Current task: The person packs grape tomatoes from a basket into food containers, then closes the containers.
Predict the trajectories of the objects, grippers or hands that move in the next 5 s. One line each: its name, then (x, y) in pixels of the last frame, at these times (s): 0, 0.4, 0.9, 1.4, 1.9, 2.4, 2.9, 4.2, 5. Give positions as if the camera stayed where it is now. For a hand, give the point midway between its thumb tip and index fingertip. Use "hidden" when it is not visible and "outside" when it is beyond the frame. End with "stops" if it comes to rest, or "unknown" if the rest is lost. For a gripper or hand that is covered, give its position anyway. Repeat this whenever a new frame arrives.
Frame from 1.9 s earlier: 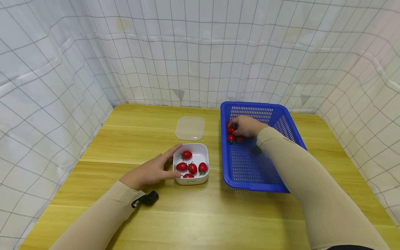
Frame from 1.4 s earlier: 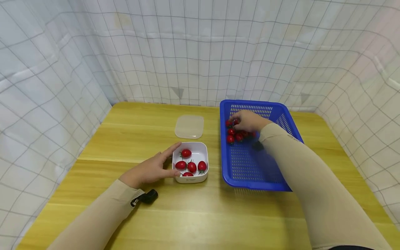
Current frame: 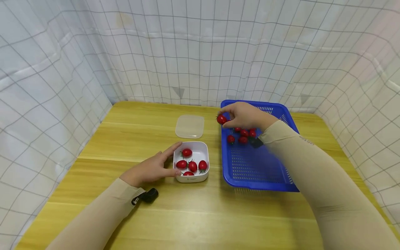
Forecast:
red grape tomato: (222, 119) (199, 139) (193, 159) stops
red grape tomato: (231, 140) (231, 140) (231, 140) (231, 140) (231, 139) (231, 139) (231, 140) (232, 133) (202, 142)
right hand: (213, 123) (192, 141) (210, 127) (228, 133) (224, 139) (224, 140) (224, 140) (225, 134) (196, 144)

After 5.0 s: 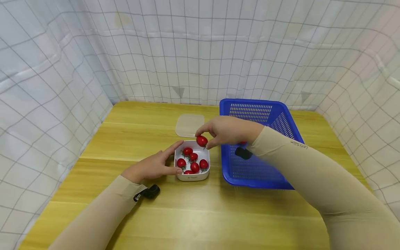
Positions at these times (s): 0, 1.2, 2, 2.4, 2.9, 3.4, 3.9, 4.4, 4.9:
red grape tomato: (202, 141) (197, 155) stops
red grape tomato: hidden (241, 141) (238, 140) (238, 141) (238, 141) (238, 141) (239, 135) (236, 127) (222, 133)
right hand: (195, 143) (234, 140) (232, 142) (232, 142) (232, 143) (232, 143) (232, 137) (228, 130) (215, 136)

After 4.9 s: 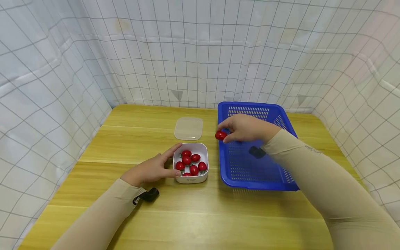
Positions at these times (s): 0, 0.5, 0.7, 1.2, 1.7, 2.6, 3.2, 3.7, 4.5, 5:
red grape tomato: (221, 135) (213, 142) (213, 143) (212, 143) (211, 144) stops
right hand: (213, 138) (207, 145) (206, 146) (205, 147) (204, 147) stops

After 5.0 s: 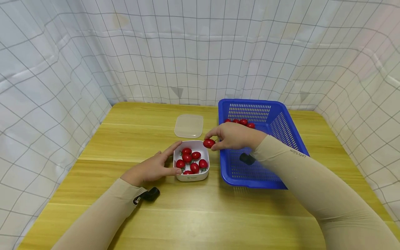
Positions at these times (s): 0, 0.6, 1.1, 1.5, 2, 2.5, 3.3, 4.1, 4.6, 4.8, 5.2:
white square food container: (191, 161) (191, 161) (191, 161) (191, 161) (191, 161) (189, 161) (178, 162) (181, 162) (192, 160) stops
red grape tomato: (209, 143) (210, 144) (213, 160) (213, 160) (213, 160) (213, 160) (213, 162) (198, 144) (187, 164) stops
left hand: (175, 155) (175, 155) (175, 155) (175, 155) (176, 155) (174, 154) (163, 156) (165, 156) (178, 154) unknown
right hand: (202, 146) (202, 146) (202, 145) (208, 140) (201, 149) (201, 149) (209, 161) (194, 148) (214, 124) (234, 133) (234, 138)

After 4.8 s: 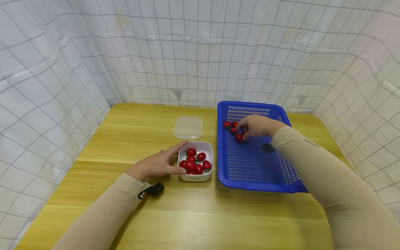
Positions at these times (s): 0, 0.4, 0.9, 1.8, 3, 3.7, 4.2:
red grape tomato: (239, 138) (240, 138) (238, 135) (202, 156) stops
red grape tomato: hidden hidden hidden hidden (245, 137) (240, 125) (204, 139)
right hand: (233, 135) (233, 140) (230, 137) (204, 132) (238, 139) (232, 129) (197, 143)

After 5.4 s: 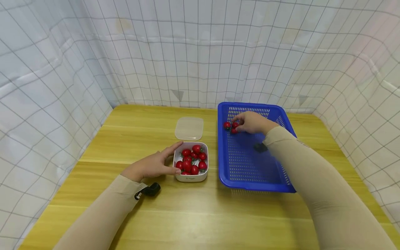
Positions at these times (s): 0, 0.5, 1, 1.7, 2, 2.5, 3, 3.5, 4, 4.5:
red grape tomato: (234, 131) (234, 134) (234, 135) (231, 124) (212, 125) (197, 160) stops
right hand: (226, 124) (227, 135) (227, 136) (223, 126) (205, 129) (189, 140) (229, 120) (247, 129) (244, 132) (242, 135)

